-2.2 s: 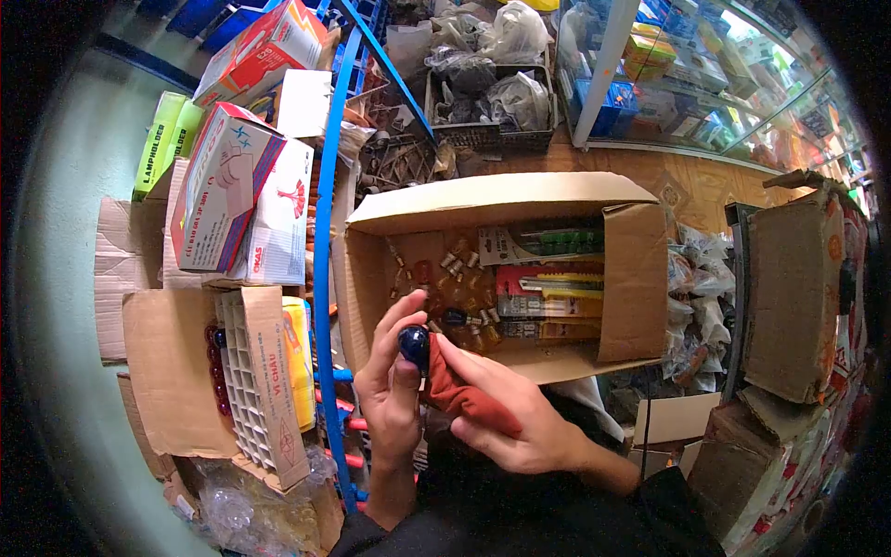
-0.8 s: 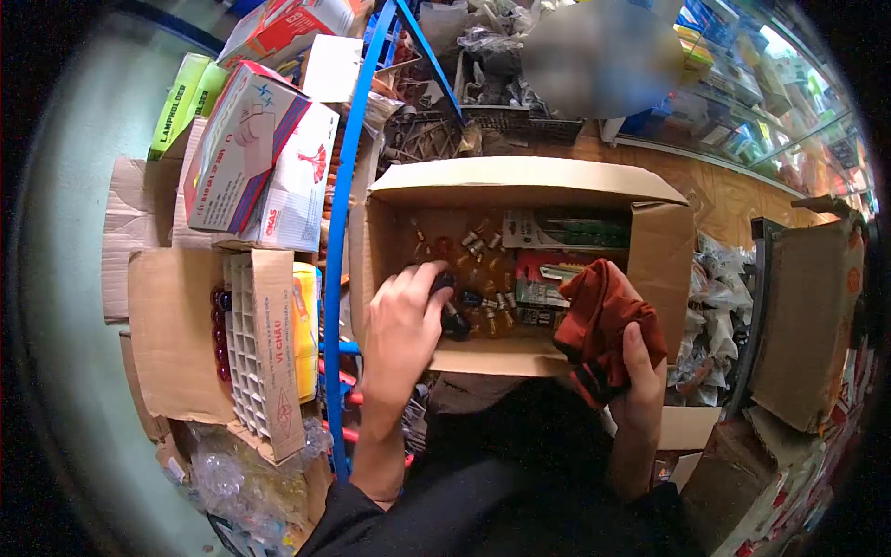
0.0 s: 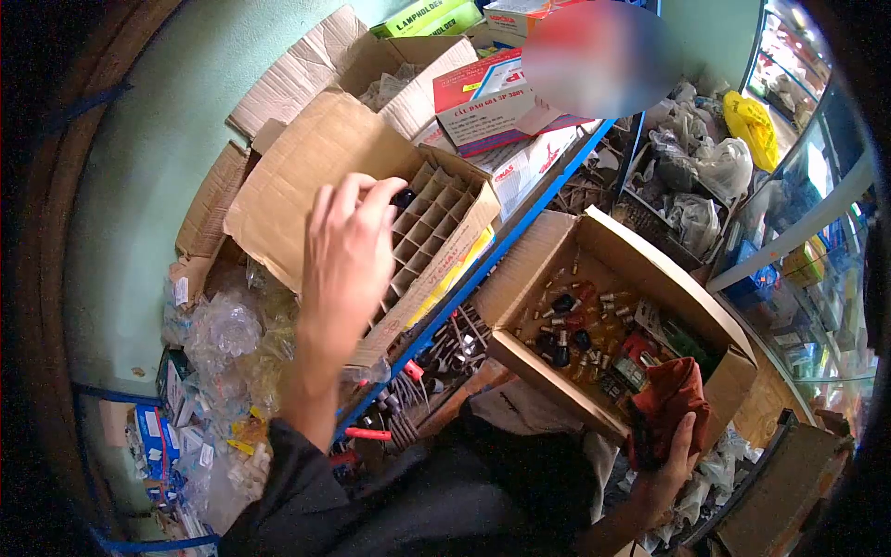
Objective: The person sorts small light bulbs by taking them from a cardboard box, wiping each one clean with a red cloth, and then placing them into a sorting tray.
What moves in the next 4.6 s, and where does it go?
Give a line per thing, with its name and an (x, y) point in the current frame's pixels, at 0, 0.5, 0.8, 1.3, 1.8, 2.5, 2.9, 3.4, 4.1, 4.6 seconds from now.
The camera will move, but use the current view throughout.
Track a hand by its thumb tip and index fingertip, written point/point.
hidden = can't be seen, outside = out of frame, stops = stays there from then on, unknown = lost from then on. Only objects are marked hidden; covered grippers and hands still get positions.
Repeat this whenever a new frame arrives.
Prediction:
red cloth: (667, 409) (670, 413) (697, 422) (669, 386) (634, 373) (652, 385) (644, 382) (623, 380) (652, 405) (658, 406)
small blue light bulb: (402, 199) (386, 194) (343, 187) (617, 373) (599, 340) (587, 314) (578, 313) (559, 317) (595, 369) (610, 381)
left hand: (390, 209)/(395, 181) (403, 206)/(404, 184) (344, 188)/(354, 157) (637, 389)/(646, 356) (617, 347)/(624, 319) (602, 323)/(601, 295) (593, 319)/(585, 283) (575, 323)/(567, 289) (604, 381)/(613, 345) (611, 392)/(627, 358)
right hand: (691, 411)/(691, 377) (690, 415)/(689, 383) (724, 434)/(717, 398) (630, 414)/(678, 363) (588, 404)/(637, 345) (643, 405)/(672, 360) (638, 401)/(668, 362) (612, 397)/(644, 354) (669, 419)/(676, 378) (681, 421)/(683, 382)

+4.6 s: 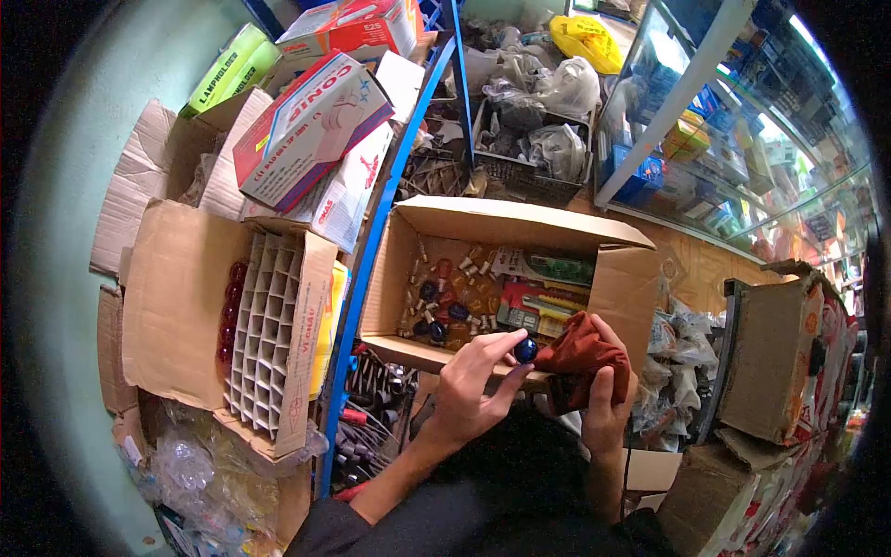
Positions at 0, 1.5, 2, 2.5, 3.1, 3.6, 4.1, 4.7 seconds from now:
red cloth: (579, 359) (546, 341) (541, 369) (540, 347) (571, 365) (583, 361) (610, 367) (580, 370)
small blue light bulb: (525, 351) (507, 333) (520, 330) (501, 324) (537, 342) (536, 356) (562, 374) (548, 365)
left hand: (526, 366)/(523, 330) (505, 350)/(504, 304) (516, 351)/(508, 310) (506, 341)/(487, 297) (536, 360)/(521, 323) (532, 363)/(537, 341) (557, 383)/(558, 328) (544, 375)/(540, 330)
right hand: (609, 367)/(597, 321) (523, 378)/(541, 302) (510, 375)/(534, 319) (508, 406)/(531, 326) (530, 421)/(563, 332) (556, 389)/(576, 335) (597, 357)/(580, 346) (568, 359)/(571, 353)

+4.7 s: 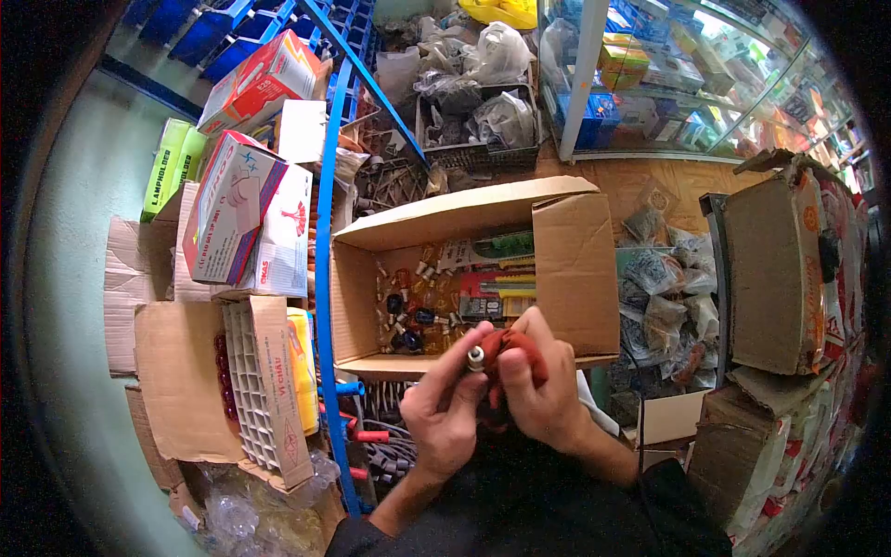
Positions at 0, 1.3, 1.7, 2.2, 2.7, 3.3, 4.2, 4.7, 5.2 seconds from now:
red cloth: (512, 358) (487, 357) (490, 364) (507, 359) (510, 359) (530, 347) (476, 342) (493, 363) (514, 370)
small blue light bulb: (477, 359) (465, 375) (441, 370) (447, 378) (452, 366) (474, 352) (422, 338) (455, 374) (473, 386)
left hand: (480, 370)/(463, 325) (474, 379)/(462, 357) (462, 369)/(447, 344) (467, 375)/(459, 353) (476, 363)/(466, 341) (469, 354)/(471, 335) (425, 343)/(421, 322) (461, 379)/(460, 367) (482, 399)/(452, 363)
right hand: (487, 352)/(505, 340) (466, 348)/(475, 340) (468, 390)/(464, 343) (477, 374)/(474, 344) (490, 369)/(491, 343) (492, 361)/(511, 330) (465, 405)/(441, 339) (478, 389)/(458, 347) (483, 359)/(471, 351)

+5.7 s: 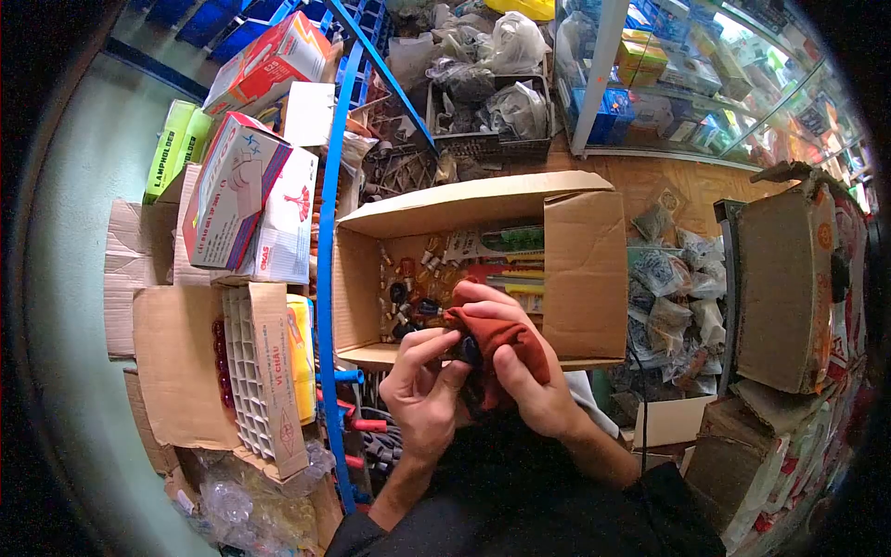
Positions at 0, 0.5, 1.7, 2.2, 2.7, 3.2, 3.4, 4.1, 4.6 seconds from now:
red cloth: (498, 348) (487, 357) (480, 384) (497, 352) (515, 341) (525, 329) (527, 330) (513, 347) (513, 350)
small blue light bulb: (466, 350) (448, 323) hidden (471, 366) (407, 305) (398, 303) (406, 306) stops
left hand: (463, 362)/(452, 333) (454, 340)/(435, 331) (440, 383)/(439, 370) (451, 377)/(440, 355) (389, 322)/(379, 304) (390, 307)/(384, 299) (395, 310)/(389, 300) (220, 417)/(208, 399) (217, 420)/(200, 405)
right hand: (484, 359)/(469, 304) (486, 350)/(461, 314) (454, 397)/(442, 354) (461, 368)/(470, 328) (543, 315)/(521, 294) (538, 294)/(524, 280) (539, 294)/(528, 282) (528, 313)/(516, 295) (527, 315)/(515, 293)

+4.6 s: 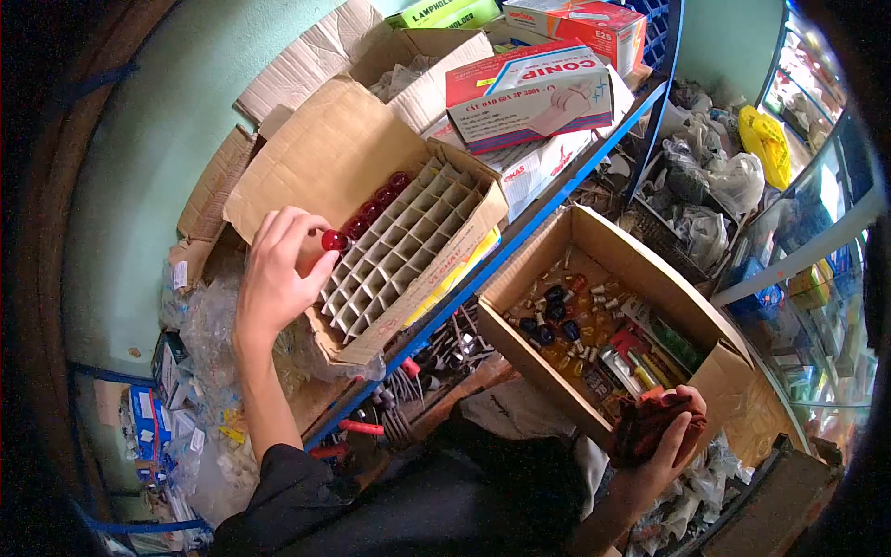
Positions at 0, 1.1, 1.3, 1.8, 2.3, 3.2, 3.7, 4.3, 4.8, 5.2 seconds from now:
red cloth: (654, 425) (633, 433) (621, 424) (630, 418) (653, 417) (627, 415) (619, 423) (656, 407) (612, 432) (626, 420)
small red light bulb: (334, 241) (586, 394) (595, 398) (593, 382) (604, 382) (597, 381) (604, 381) (608, 396) (604, 398) (600, 399)
left hand: (323, 254)/(322, 226) (594, 414)/(587, 367) (602, 418)/(615, 381) (607, 392)/(601, 361) (616, 400)/(618, 365) (606, 400)/(612, 365) (612, 402)/(629, 354) (604, 394)/(612, 374) (589, 428)/(613, 415) (580, 430)/(611, 416)
right hand: (690, 411)/(685, 388) (601, 441)/(652, 388) (594, 419)/(620, 395) (589, 421)/(648, 387) (643, 416)/(658, 392) (600, 412)/(629, 391) (621, 409)/(616, 385) (607, 456)/(673, 384) (571, 448)/(600, 406) (608, 419)/(600, 409)

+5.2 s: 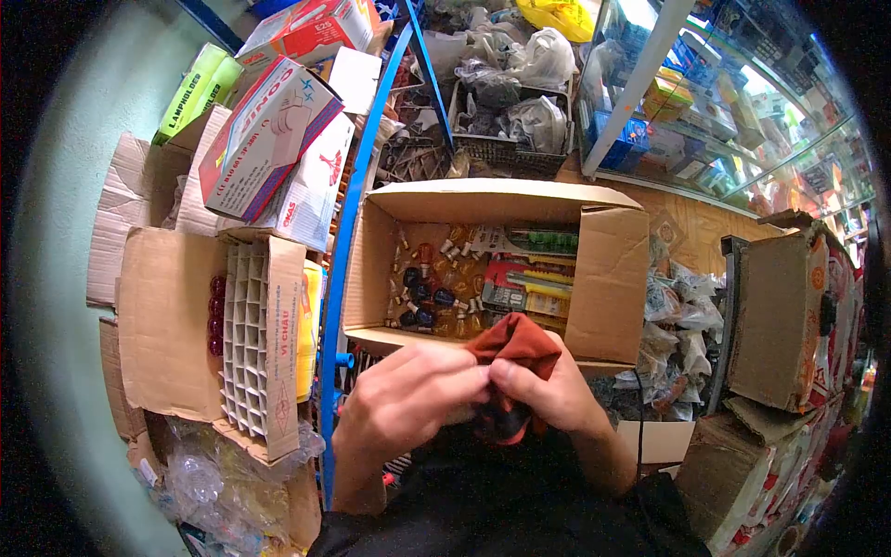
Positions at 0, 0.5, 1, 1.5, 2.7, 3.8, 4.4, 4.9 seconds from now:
red cloth: (512, 359) (520, 349) (527, 327) (515, 334) (539, 324) (558, 283) (539, 308) (524, 303)
small red light bulb: (483, 352) (476, 358) (482, 342) (475, 333) (497, 348) (516, 352) (492, 330) (493, 319)
left hand: (477, 395)/(485, 370) (484, 371)/(479, 338) (494, 358)/(467, 323) (475, 345)/(463, 318) (488, 346)/(497, 325) (515, 356)/(510, 322) (487, 332)/(476, 292) (493, 327)/(482, 294)
right hand: (487, 373)/(482, 364) (491, 361)/(495, 327) (493, 345)/(527, 293) (473, 364)/(495, 306) (521, 300)/(518, 313) (542, 251)/(559, 244) (512, 294)/(547, 283) (497, 342)/(504, 287)

